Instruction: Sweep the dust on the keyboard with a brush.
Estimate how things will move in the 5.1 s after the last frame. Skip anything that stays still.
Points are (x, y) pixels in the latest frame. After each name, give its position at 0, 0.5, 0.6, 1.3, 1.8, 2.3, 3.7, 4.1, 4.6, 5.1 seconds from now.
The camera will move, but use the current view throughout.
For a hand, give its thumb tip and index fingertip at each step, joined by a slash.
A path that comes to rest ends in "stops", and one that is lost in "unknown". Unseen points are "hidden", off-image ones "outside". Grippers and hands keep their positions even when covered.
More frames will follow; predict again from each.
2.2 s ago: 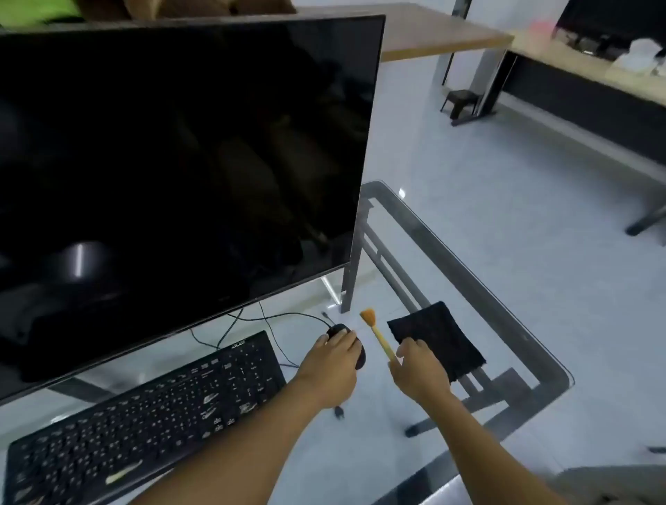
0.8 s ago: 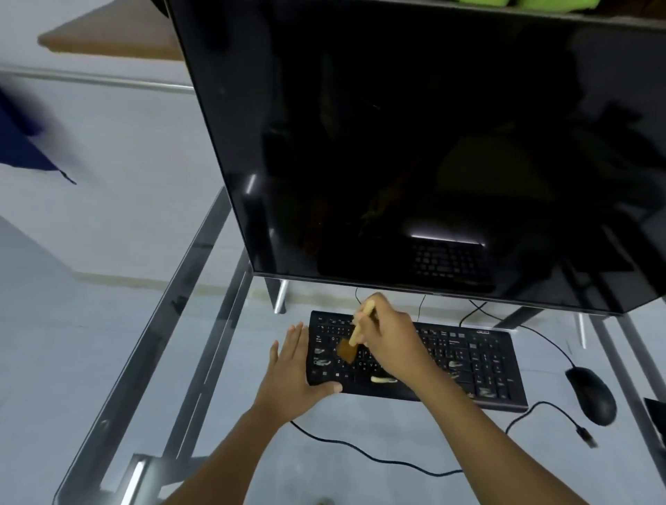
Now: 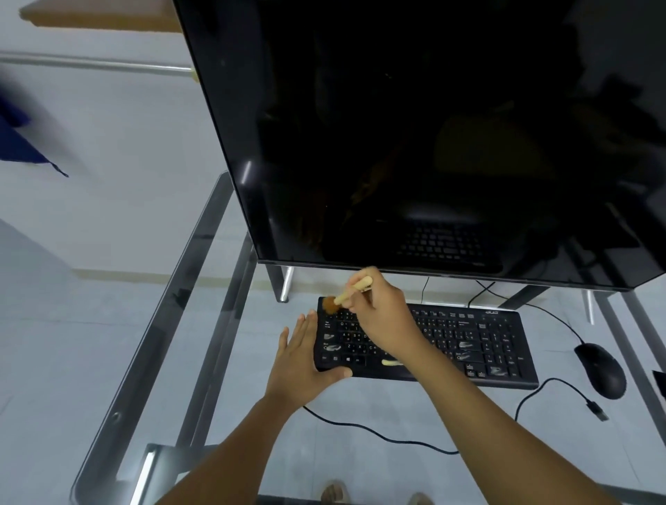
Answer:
small brush with yellow handle and brown bristles: (347, 295) (372, 288) (364, 305) (396, 329) (369, 344) (352, 301) (366, 288) (348, 305) (380, 310) (365, 311)
right hand: (351, 290)/(348, 287) (377, 291)/(370, 284) (375, 302)/(368, 297) (405, 313)/(401, 317) (379, 321)/(378, 326) (362, 286)/(359, 288) (370, 283)/(366, 283) (352, 289)/(349, 292) (384, 291)/(384, 296) (366, 292)/(368, 296)

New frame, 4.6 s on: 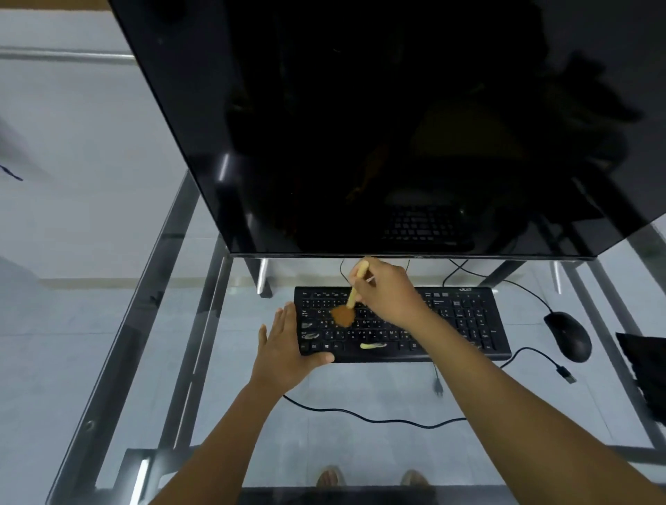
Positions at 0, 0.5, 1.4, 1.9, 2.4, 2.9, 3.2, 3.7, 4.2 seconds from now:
small brush with yellow handle and brown bristles: (354, 294) (339, 296) (363, 286) (398, 272) (419, 274) (444, 291) (449, 305) (476, 277) (509, 290)
left hand: (332, 352)/(297, 298) (332, 355)/(292, 302) (333, 355)/(295, 302) (367, 343)/(346, 308) (379, 344)/(353, 303) (374, 341)/(354, 306) (374, 337)/(353, 306) (422, 328)/(408, 289) (438, 346)/(424, 303)
right hand: (357, 274)/(357, 280) (339, 276)/(341, 280) (360, 283)/(358, 285) (402, 264)/(401, 268) (422, 270)/(417, 272) (450, 286)/(445, 288) (456, 297)/(452, 298) (488, 271)/(481, 274) (524, 284)/(518, 286)

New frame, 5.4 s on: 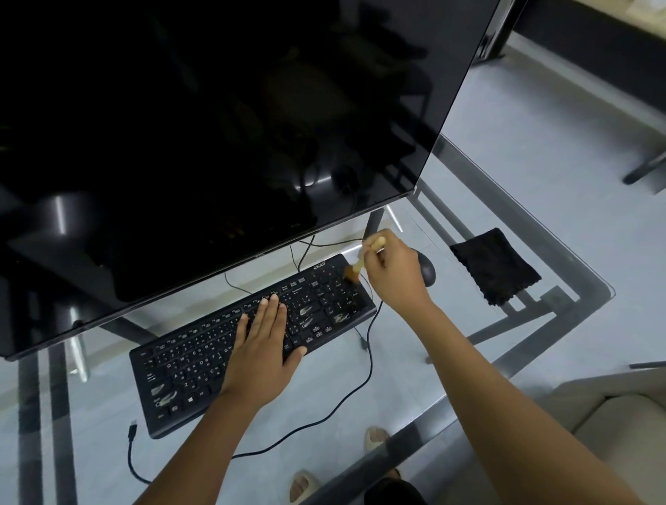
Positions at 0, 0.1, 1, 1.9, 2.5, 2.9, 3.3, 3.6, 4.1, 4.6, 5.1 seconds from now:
small brush with yellow handle and brown bristles: (363, 259) (363, 283) (333, 264) (290, 272) (223, 322) (185, 323) (164, 314) (132, 320) (123, 329) (118, 345) (173, 353)
left hand: (302, 343)/(280, 302) (302, 343)/(279, 302) (300, 346)/(278, 309) (220, 388)/(157, 359) (195, 415)/(135, 387) (189, 417)/(134, 392) (183, 416)/(132, 392) (185, 415)/(127, 392) (184, 415)/(120, 393) (186, 414)/(122, 392) (186, 414)/(127, 392)
right hand: (369, 248)/(367, 251) (367, 259)/(366, 262) (345, 247)/(342, 250) (292, 262)/(286, 269) (226, 295)/(224, 301) (190, 310)/(184, 316) (166, 309)/(159, 313) (133, 309)/(126, 312) (125, 315)/(119, 319) (124, 328)/(117, 332) (175, 334)/(172, 340)

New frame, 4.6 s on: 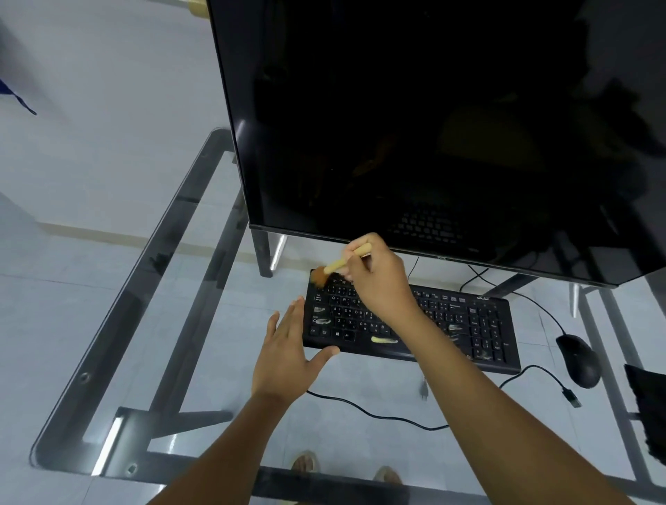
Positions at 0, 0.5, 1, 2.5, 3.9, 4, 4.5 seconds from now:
small brush with yellow handle and brown bristles: (341, 262) (372, 294) (378, 281) (413, 285) (469, 311) (486, 289) (528, 298)
left hand: (337, 343)/(303, 295) (338, 343)/(305, 298) (336, 344)/(303, 301) (391, 334)/(360, 279) (429, 355)/(404, 284) (432, 351)/(407, 283) (457, 351)/(437, 285)
right hand: (352, 253)/(346, 253) (381, 280)/(377, 284) (386, 270)/(382, 273) (429, 266)/(426, 269) (482, 293)/(477, 297) (499, 279)/(494, 282) (551, 289)/(544, 291)

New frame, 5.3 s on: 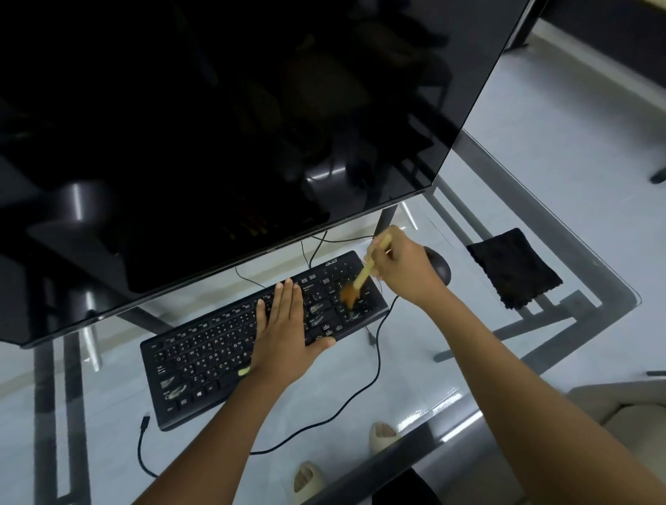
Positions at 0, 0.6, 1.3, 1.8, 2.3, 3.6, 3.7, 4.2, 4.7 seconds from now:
small brush with yellow handle and brown bristles: (366, 271) (380, 247) (311, 262) (267, 291) (232, 308) (154, 320) (139, 346) (137, 348) (185, 338)
left hand: (335, 333)/(294, 280) (332, 334)/(289, 282) (264, 353)/(212, 319) (217, 389)/(159, 360) (184, 422)/(136, 388) (183, 419)/(146, 392) (183, 418)/(147, 390) (185, 416)/(137, 391) (183, 417)/(139, 391)
right hand: (377, 247)/(375, 250) (387, 238)/(382, 241) (316, 241)/(316, 246) (260, 267)/(269, 274) (226, 281)/(236, 287) (153, 313)/(149, 317) (142, 329)/(140, 333) (140, 336)/(140, 339) (178, 324)/(184, 328)

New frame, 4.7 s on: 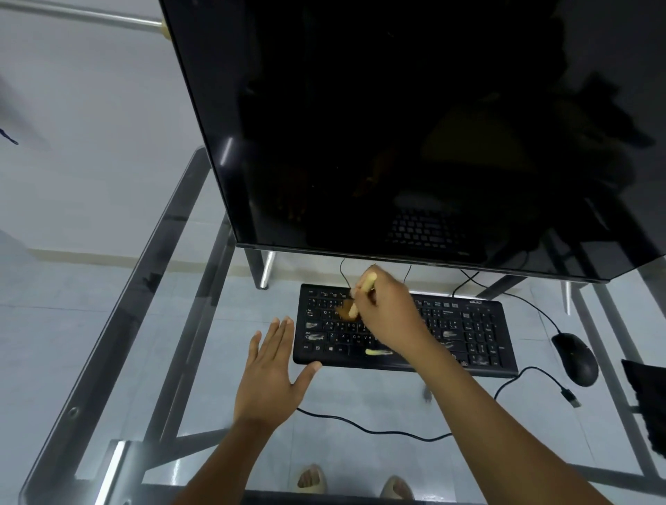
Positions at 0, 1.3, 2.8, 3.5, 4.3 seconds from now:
small brush with yellow handle and brown bristles: (357, 300) (448, 290) (544, 314) (556, 313) (430, 312)
left hand: (317, 360)/(291, 320) (398, 366)/(376, 307) (456, 369)/(437, 307) (443, 366)/(427, 306) (352, 362)/(309, 306)
right hand: (357, 287)/(360, 292) (450, 287)/(444, 290) (556, 308)/(548, 310) (560, 307)/(552, 310) (443, 294)/(440, 298)

